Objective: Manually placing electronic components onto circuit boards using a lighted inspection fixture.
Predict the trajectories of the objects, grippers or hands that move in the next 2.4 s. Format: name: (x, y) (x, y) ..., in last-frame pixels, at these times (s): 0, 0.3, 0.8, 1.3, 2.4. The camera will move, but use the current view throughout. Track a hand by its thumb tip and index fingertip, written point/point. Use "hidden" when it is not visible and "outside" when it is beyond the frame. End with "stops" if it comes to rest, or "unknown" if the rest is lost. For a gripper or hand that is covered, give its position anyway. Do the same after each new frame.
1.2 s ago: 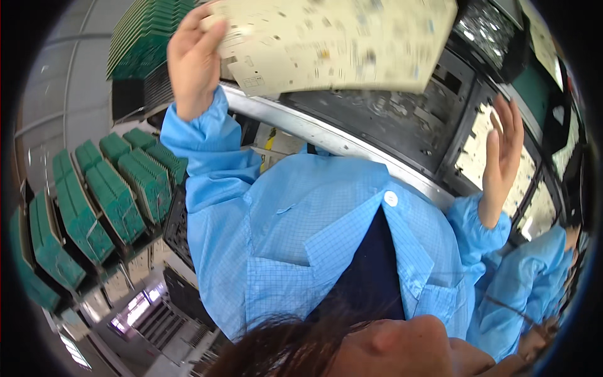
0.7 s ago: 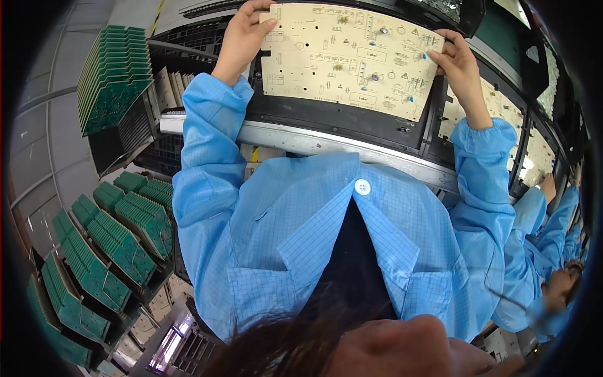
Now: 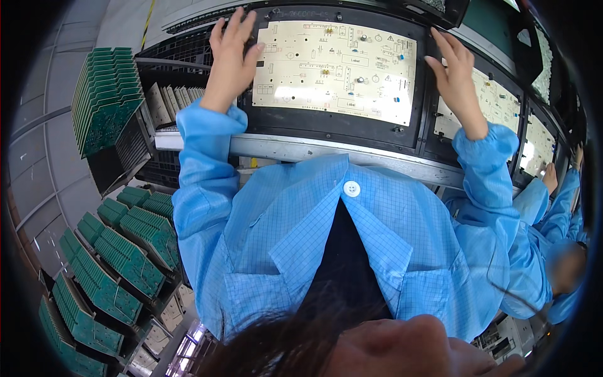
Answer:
left hand: (262, 44)/(263, 17) (308, 97)/(308, 65) (278, 15)/(274, 12) (270, 22)/(270, 18) (263, 74)/(255, 64)
right hand: (433, 58)/(429, 34) (438, 80)/(429, 64) (358, 20)/(349, 6) (347, 21)/(361, 21) (404, 134)/(411, 130)

